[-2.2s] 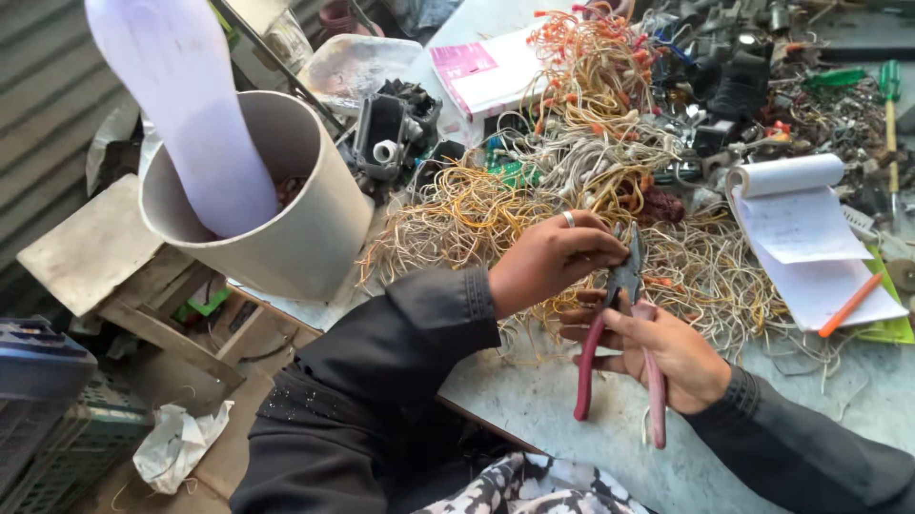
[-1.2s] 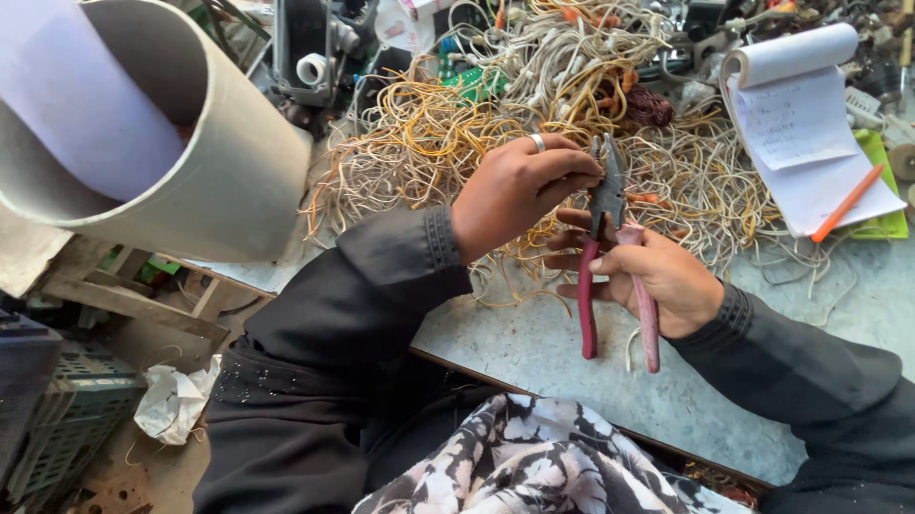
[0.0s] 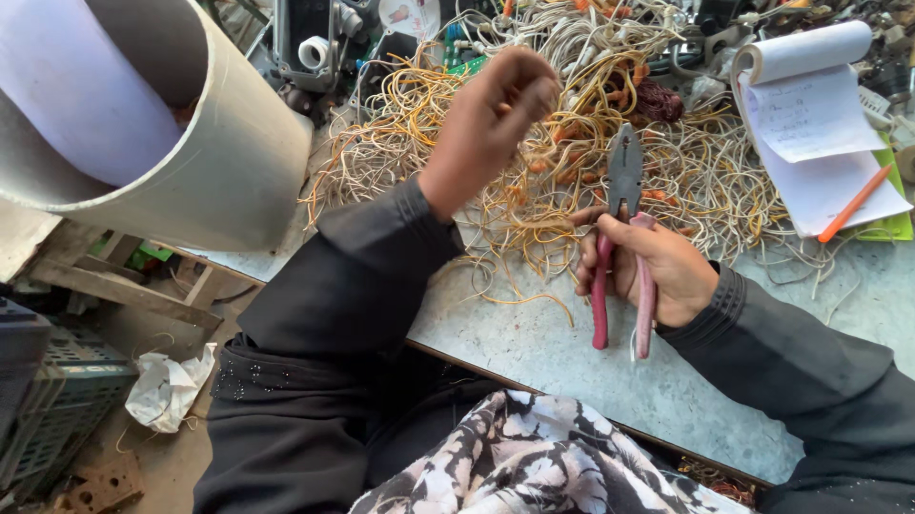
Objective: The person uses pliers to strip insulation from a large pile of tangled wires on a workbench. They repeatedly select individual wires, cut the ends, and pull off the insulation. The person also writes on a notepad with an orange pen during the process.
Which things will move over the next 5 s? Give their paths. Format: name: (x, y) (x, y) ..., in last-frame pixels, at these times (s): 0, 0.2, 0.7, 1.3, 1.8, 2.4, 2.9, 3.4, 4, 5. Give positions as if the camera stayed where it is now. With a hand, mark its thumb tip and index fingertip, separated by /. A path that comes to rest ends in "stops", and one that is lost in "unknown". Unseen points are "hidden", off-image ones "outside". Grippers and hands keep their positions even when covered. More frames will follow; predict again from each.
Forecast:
left hand: (552, 98)/(552, 85) (510, 73)/(511, 44) (532, 144)/(538, 102) (503, 109)/(525, 59) (515, 133)/(518, 129) (508, 146)/(530, 128) (502, 166)/(554, 130) (510, 162)/(522, 133) (520, 153)/(536, 157) (489, 137)/(510, 138)

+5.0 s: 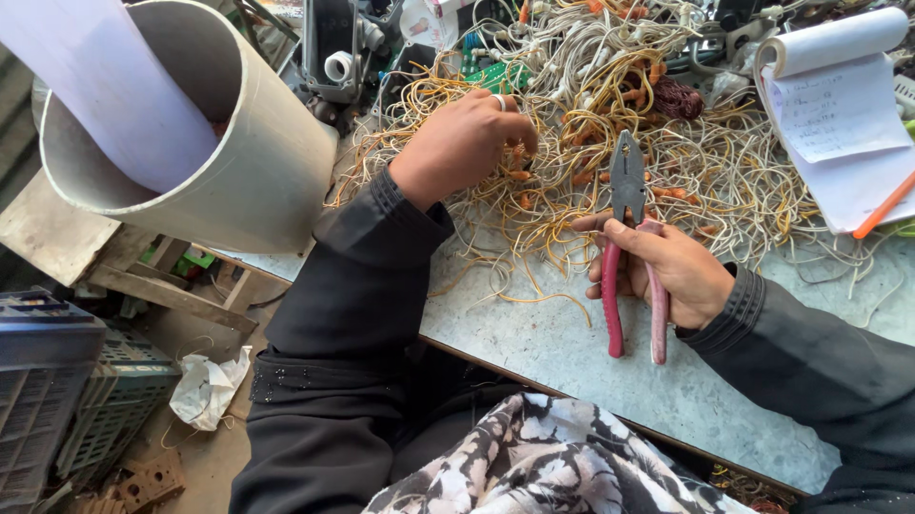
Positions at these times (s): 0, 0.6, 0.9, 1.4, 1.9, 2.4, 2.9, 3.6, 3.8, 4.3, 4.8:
pliers with red and pink handles: (631, 228) (628, 230) (631, 231) (626, 235) (628, 229) (659, 209) (690, 195) (632, 222) (620, 236) stops
short wire with orange connector: hidden hidden (535, 144) (560, 120) (564, 105) (613, 218) (617, 197) (596, 127) (600, 123) (617, 158) (613, 160)
left hand: (506, 141)/(527, 142) (501, 165)/(513, 152) (538, 154)/(536, 140) (549, 107)/(570, 90) (558, 108)/(564, 84) (611, 225)/(631, 184) (609, 208)/(612, 192) (577, 131)/(574, 119) (581, 133)/(576, 121) (607, 182)/(602, 168) (599, 175)/(613, 148)
right hand: (614, 225)/(579, 225) (613, 228)/(579, 227) (614, 226)/(580, 230) (605, 235)/(577, 240) (611, 228)/(579, 227) (631, 218)/(626, 198) (650, 205)/(652, 186) (626, 230)/(600, 193) (613, 239)/(582, 204) (612, 238)/(593, 224) (608, 242)/(585, 217)

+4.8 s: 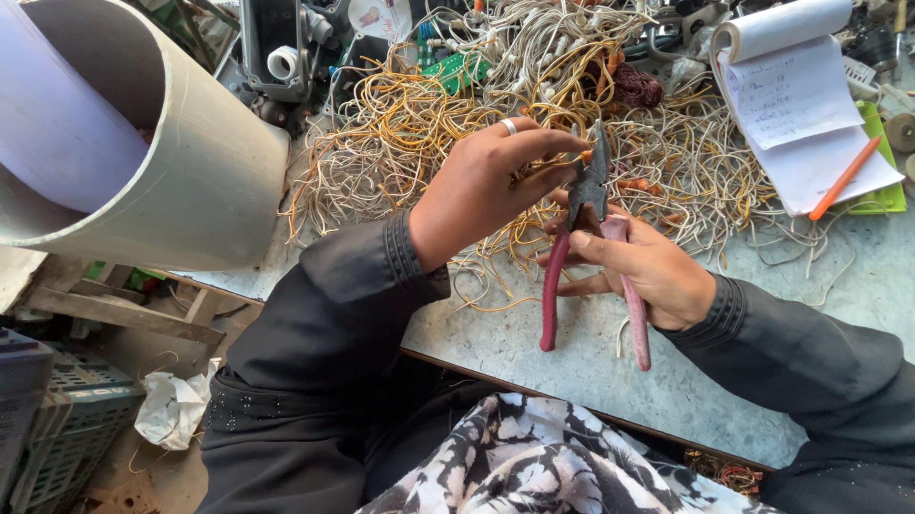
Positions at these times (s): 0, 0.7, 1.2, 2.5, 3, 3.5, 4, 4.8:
pliers with red and pink handles: (589, 227) (590, 231) (591, 236) (606, 231) (599, 236) (590, 238) (599, 245) (598, 241)
left hand: (567, 172)/(580, 143) (569, 174)/(578, 167) (574, 181)/(583, 171) (536, 174)/(558, 150) (536, 195)/(561, 171) (532, 172)/(560, 163) (523, 181)/(537, 158) (550, 136)/(581, 89)
right hand: (580, 238)/(556, 213) (578, 236)/(545, 213) (582, 236)/(553, 241) (592, 222)/(551, 215) (584, 228)/(548, 222) (587, 232)/(550, 215) (591, 256)/(552, 216) (594, 240)/(555, 219)

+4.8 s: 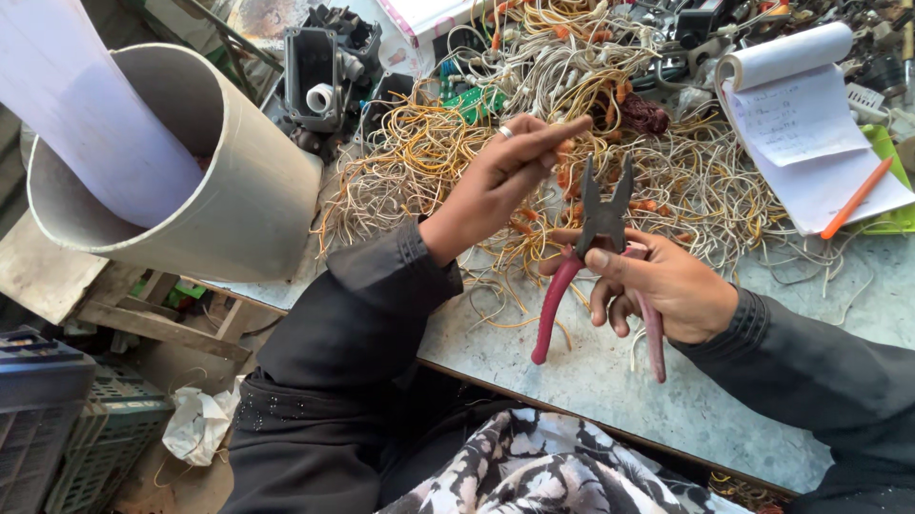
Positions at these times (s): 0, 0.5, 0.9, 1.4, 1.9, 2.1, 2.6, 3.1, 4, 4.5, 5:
pliers with red and pink handles: (602, 257) (595, 255) (592, 255) (592, 256) (597, 257) (604, 259) (611, 262) (606, 258) (603, 256) (608, 252) (592, 241)
short wire with orange connector: (560, 150) (588, 170) (582, 172) hidden hidden hidden hidden hidden hidden hidden hidden
looped yellow wire with orange connector: hidden hidden hidden hidden hidden hidden hidden (514, 242) (516, 120) (516, 126) (533, 137)
left hand: (554, 160)/(580, 119) (567, 177)/(586, 163) (559, 199)/(587, 164) (574, 240)/(607, 183) (574, 211)/(607, 183) (583, 210)/(607, 187) (535, 166)/(564, 151) (505, 250)/(521, 236) (515, 127)/(521, 117) (525, 137)/(514, 132) (535, 152)/(537, 131)
right hand: (598, 256)/(562, 237) (590, 249)/(559, 247) (587, 252)/(558, 247) (585, 249)/(555, 248) (582, 247)/(557, 255) (582, 248)/(573, 264) (585, 258)/(583, 262) (589, 250)/(571, 254) (583, 247)/(564, 250) (586, 242)/(566, 235) (609, 276)/(580, 210)

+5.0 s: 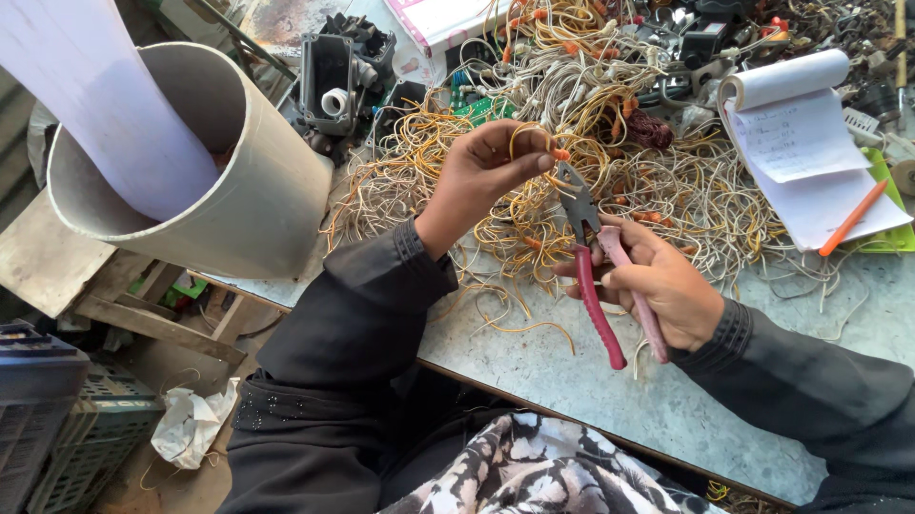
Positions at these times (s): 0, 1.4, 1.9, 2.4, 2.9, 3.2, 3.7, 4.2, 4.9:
pliers with red and pink handles: (595, 250) (609, 234) (617, 225) (615, 225) (606, 223) (603, 228) (603, 222) (598, 222) (577, 235)
looped yellow wire with orange connector: (543, 146) (544, 148) (542, 143) (554, 144) (564, 163) (564, 163) (559, 157) (545, 133) (527, 127)
left hand: (545, 160)/(548, 140) (543, 157)/(550, 112) (541, 154)/(542, 135) (545, 147)/(563, 152) (556, 167)/(569, 169) (556, 168)/(568, 166) (554, 168)/(568, 159) (535, 149)/(543, 112) (525, 136)/(513, 129)
right hand: (611, 284)/(583, 219) (626, 280)/(612, 200) (632, 281)/(629, 192) (620, 273)/(629, 187) (603, 274)/(612, 201) (606, 266)/(609, 234) (617, 285)/(612, 222) (608, 295)/(611, 218) (589, 309)/(587, 233)

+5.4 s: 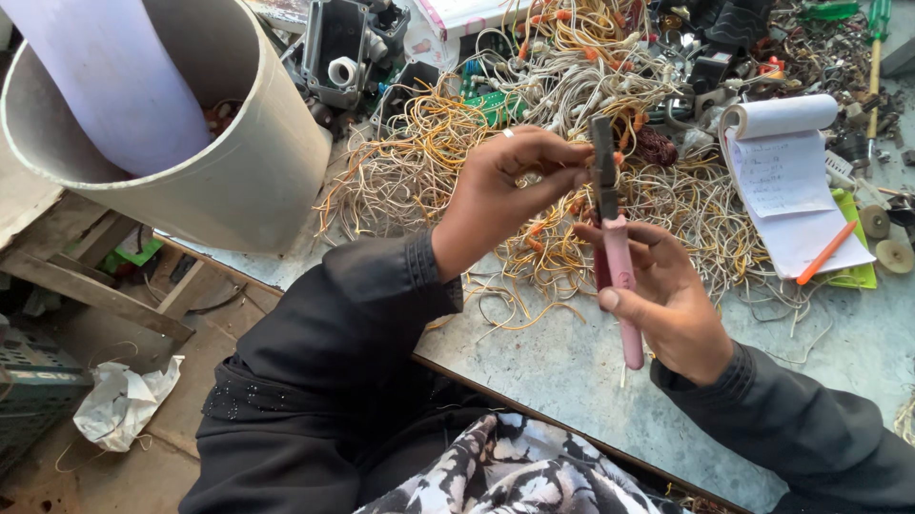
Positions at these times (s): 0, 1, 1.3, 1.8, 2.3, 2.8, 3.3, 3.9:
pliers with red and pink handles: (610, 227) (615, 236) (616, 241) (627, 235) (602, 259) (589, 269) stops
orange pen: (826, 253) (826, 253) (826, 253) (826, 253) (826, 253) (810, 275) (802, 224) (794, 167)
left hand: (576, 176)/(583, 155) (583, 191)/(594, 173) (584, 195)/(596, 176) (532, 129)/(545, 105) (530, 152)/(548, 123) (561, 212)/(575, 196) stops
right hand: (605, 299)/(612, 229) (602, 290)/(576, 250) (591, 282)/(584, 275) (614, 262)/(584, 237) (593, 278)/(593, 217) (802, 218)/(836, 204) (822, 212)/(840, 171) (786, 176)/(796, 166)

